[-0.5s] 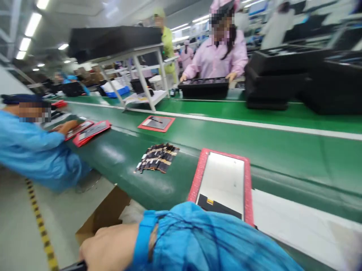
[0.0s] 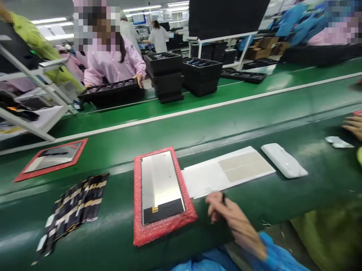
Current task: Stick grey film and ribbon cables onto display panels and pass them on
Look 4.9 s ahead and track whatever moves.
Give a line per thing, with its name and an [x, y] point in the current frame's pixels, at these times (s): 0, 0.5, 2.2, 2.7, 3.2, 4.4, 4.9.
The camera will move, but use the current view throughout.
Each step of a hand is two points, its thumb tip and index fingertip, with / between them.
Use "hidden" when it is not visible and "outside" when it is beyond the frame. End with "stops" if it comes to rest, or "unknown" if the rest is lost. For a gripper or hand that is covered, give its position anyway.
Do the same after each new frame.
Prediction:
black tweezers: hidden [275, 174] [269, 147] [275, 184] [243, 166] [238, 165] [243, 219]
white backing sheet with grey films: [229, 171] [229, 171] [233, 162] [223, 172] stops

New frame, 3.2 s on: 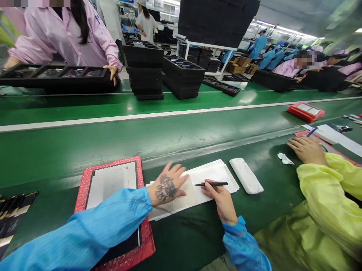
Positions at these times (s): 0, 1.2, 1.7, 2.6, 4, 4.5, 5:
black tweezers: [212, 184] [208, 181] [204, 261] [158, 240] [165, 233] stops
grey film piece: hidden hidden [156, 248] [108, 252] [123, 239] stops
left hand: [184, 193]/[187, 180] [195, 200]/[198, 178] [191, 184]/[196, 180] [90, 260]/[92, 263] [102, 251]/[99, 269] [102, 251]/[98, 270] [102, 251]/[96, 270]
right hand: [205, 182]/[205, 180] [201, 179]/[204, 182] [181, 254]/[191, 255] [140, 250]/[155, 235] [153, 235]/[159, 230] stops

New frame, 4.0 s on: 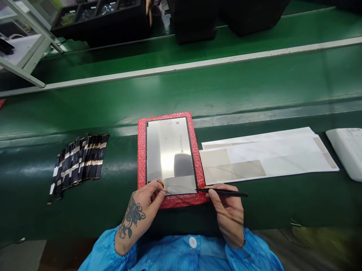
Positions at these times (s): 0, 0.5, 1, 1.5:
left hand: [164, 188]/[163, 199] [164, 189]/[162, 199] [164, 188]/[161, 199] [163, 187]/[155, 199]

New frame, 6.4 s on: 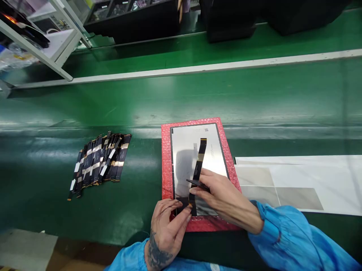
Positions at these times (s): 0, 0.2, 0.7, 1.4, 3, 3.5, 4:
display panel on red bubble wrap: [198, 170] [198, 170] [198, 170] [201, 171] [145, 103] [123, 102] [123, 102]
black ribbon cable: [198, 168] [197, 169] [195, 169] [122, 98] stops
black tweezers: hidden [198, 185] [197, 186] [254, 174] hidden hidden [316, 190]
grey film piece: [206, 209] [206, 209] [206, 209] [206, 209] [125, 105] [106, 105] [106, 105]
left hand: [184, 213]/[190, 207] [184, 213]/[190, 206] [186, 215]/[192, 207] [166, 195]/[167, 190] [169, 84]/[172, 83] [262, 198]/[284, 172] [260, 199]/[279, 170]

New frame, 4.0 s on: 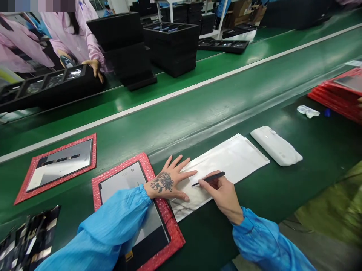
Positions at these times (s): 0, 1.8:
left hand: [190, 204]/[197, 171] outside

